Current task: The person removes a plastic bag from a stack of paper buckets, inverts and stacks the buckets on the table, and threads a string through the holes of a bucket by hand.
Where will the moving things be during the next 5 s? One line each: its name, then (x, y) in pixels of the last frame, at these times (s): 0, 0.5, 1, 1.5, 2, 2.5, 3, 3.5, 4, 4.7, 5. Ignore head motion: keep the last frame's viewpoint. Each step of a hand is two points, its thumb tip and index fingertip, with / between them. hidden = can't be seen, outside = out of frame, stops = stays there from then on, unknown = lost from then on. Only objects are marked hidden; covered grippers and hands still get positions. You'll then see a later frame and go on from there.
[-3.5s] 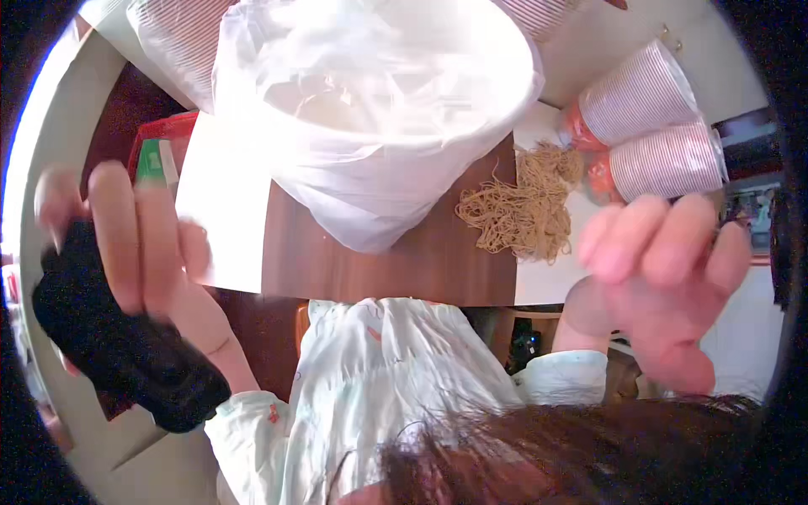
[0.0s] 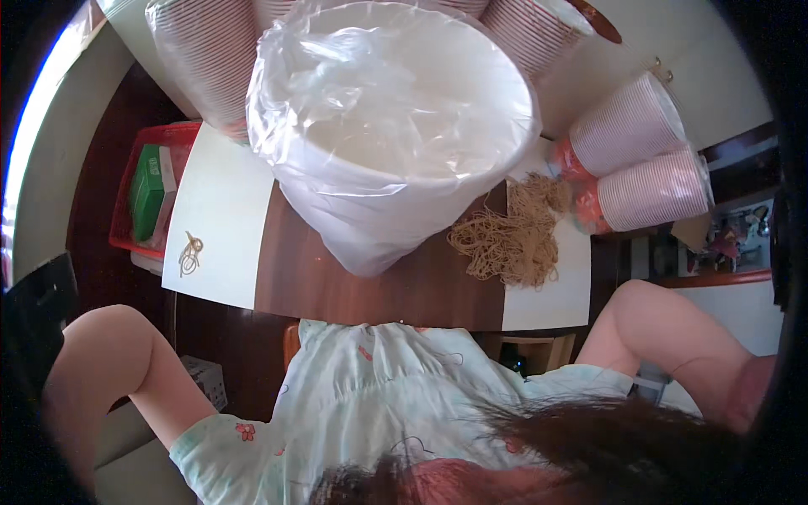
black plastic camera cover: hidden hidden (57, 347) (97, 379) (150, 393) (198, 418) (249, 436) (269, 409) (405, 322) (564, 256) (584, 280)

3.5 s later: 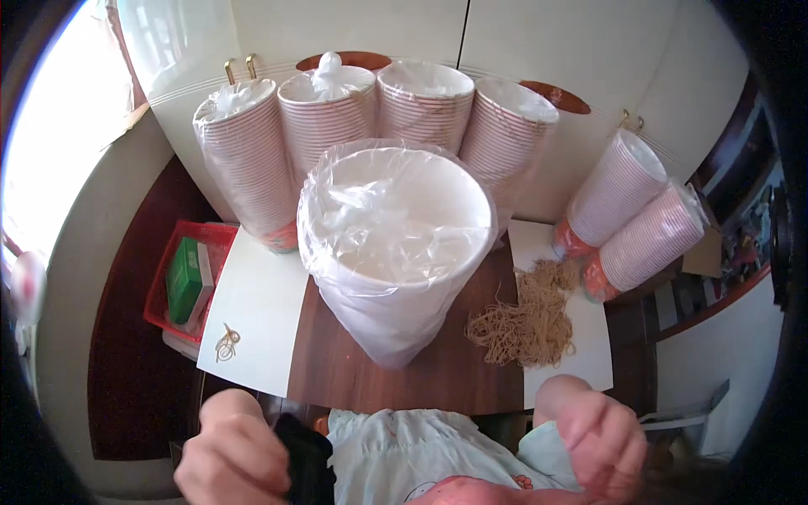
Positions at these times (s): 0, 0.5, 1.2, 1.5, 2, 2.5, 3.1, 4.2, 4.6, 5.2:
black plastic camera cover: (303, 461) (432, 401) (585, 334) (588, 345) stops
clear plastic bag: (391, 250) (391, 250) (391, 250) (391, 250) (395, 200) (402, 188) (407, 192) (394, 281) (396, 331) (393, 331)
left hand: outside (422, 377)/(434, 371) (285, 282)/(273, 265) (313, 189)/(324, 159) (377, 188)/(367, 122) (375, 149)/(372, 152) (315, 164)/(329, 145) (345, 311)/(354, 297) (338, 318)/(332, 305) (337, 286)/(326, 234)
right hand: (584, 495)/(589, 498) (422, 421)/(421, 356) (578, 331)/(597, 329) (572, 228)/(582, 203) (408, 101)/(412, 103) (475, 38)/(472, 36) (635, 77)/(599, 47) (419, 314)/(422, 298) (449, 307)/(448, 296) (468, 274)/(479, 228)

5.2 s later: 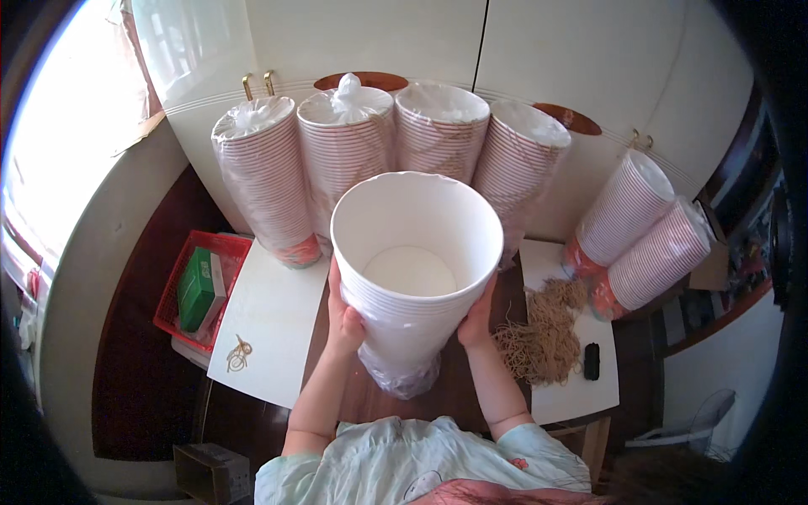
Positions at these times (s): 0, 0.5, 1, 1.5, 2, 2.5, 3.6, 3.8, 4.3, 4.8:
clear plastic bag: (401, 353) (390, 375) (388, 374) hidden hidden hidden (393, 371) stops
tall stack of paper buckets: (410, 288) (406, 289) (408, 287) (380, 339) (421, 370) (425, 384) (404, 290) stops
single orange and white paper bucket: (417, 237) (411, 242) (410, 241) (381, 331) (422, 365) (426, 377) (411, 252) (415, 221) (617, 155) (475, 384)
left hand: (347, 311)/(335, 258) (355, 341)/(347, 322) (420, 310)/(391, 296) (379, 433)/(337, 406) (374, 444)/(369, 421) (399, 301)/(393, 296) (402, 179)/(386, 173) (406, 121)/(382, 128) (427, 178)/(411, 40) (474, 373)/(478, 353)
right hand: (476, 299)/(486, 252) (418, 361)/(428, 339) (414, 365)/(430, 339) (490, 275)/(475, 265) (469, 284)/(472, 277) (445, 294)/(451, 284) (439, 183)/(445, 181) (438, 132)/(445, 135) (726, 180)/(733, 168) (502, 369)/(511, 361)

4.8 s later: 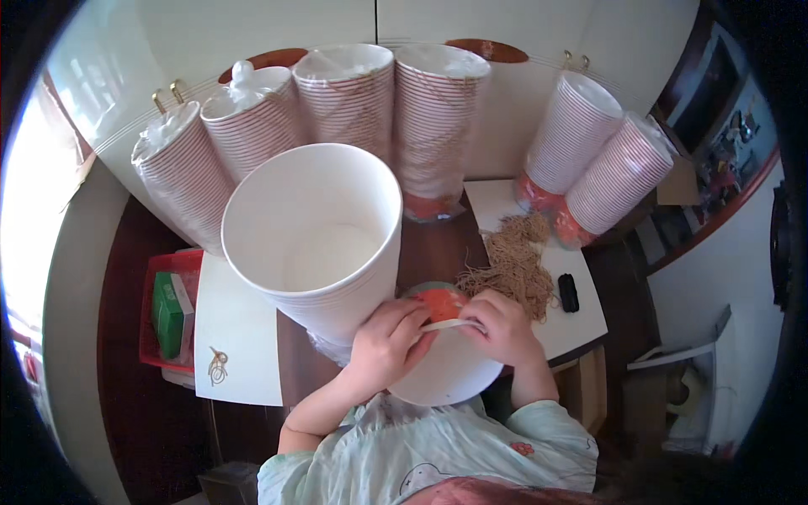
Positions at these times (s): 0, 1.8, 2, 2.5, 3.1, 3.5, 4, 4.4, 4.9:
left hand: (430, 335)/(427, 313) (427, 337)/(427, 325) (430, 340)/(432, 328) (430, 339)/(431, 327) (424, 336)/(423, 326) (419, 339)/(412, 331) (420, 337)/(415, 329) (421, 338)/(418, 331) (407, 336)/(406, 329)
right hand: (462, 325)/(468, 314) (456, 334)/(458, 325) (452, 334)/(456, 326) (450, 335)/(451, 325) (460, 328)/(459, 319) (459, 330)/(459, 320) (445, 336)/(441, 327) (444, 336)/(441, 326) (451, 327)/(450, 320)

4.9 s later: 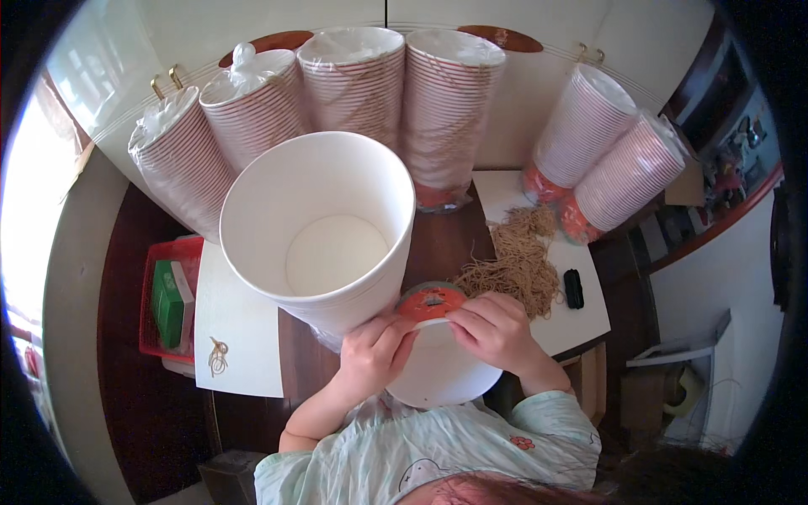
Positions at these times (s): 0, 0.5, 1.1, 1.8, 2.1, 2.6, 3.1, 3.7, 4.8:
single orange and white paper bucket: (438, 342) (438, 341) (436, 344) (438, 346) (464, 311) (478, 314) (462, 350) (452, 350) (453, 343)
left hand: (410, 333)/(410, 326) (414, 335)/(413, 327) (418, 333)/(416, 328) (403, 332)/(400, 329) (402, 332)/(397, 322) (420, 334)/(422, 317) (444, 324)/(441, 317) (436, 332)/(434, 322) (404, 358)/(405, 337)
right hand: (456, 324)/(456, 317) (456, 326)/(454, 322) (446, 332)/(446, 325) (483, 334)/(485, 330) (513, 276)/(519, 275) (505, 286)/(502, 277) (471, 322)/(472, 316) (465, 325)/(463, 319) (481, 364)/(484, 360)

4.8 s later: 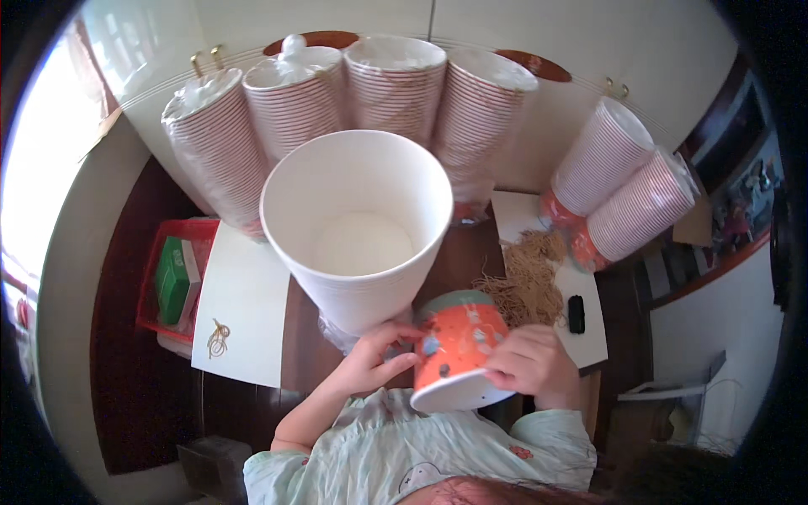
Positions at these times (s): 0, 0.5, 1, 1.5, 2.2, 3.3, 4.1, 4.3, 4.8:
clear plastic bag: (338, 337) (338, 337) (338, 337) (372, 344) (378, 342) (482, 96) (182, 110) (192, 120) (218, 150)
tall stack of paper buckets: (360, 252) (360, 252) (360, 252) (360, 252) (326, 268) (286, 201) (227, 222) (235, 223) (256, 232)
single orange and white paper bucket: (462, 350) (407, 379) (278, 332) (287, 264) hidden (304, 289) (304, 289) (304, 289) hidden
left hand: (415, 358)/(418, 338) (347, 377)/(400, 344) (262, 368)/(250, 334) (293, 298)/(247, 275) (302, 343)/(256, 316) (243, 283)/(239, 263) (270, 276)/(295, 281) (271, 278)/(297, 283) (288, 292)/(310, 303)
right hand: (489, 371)/(494, 366) (438, 446)/(425, 451) (431, 339)/(429, 330) (408, 327)/(418, 304) (422, 313)/(414, 309) (507, 159)/(516, 109) (182, 139)/(155, 114) (196, 144)/(174, 125) (227, 183)/(206, 173)

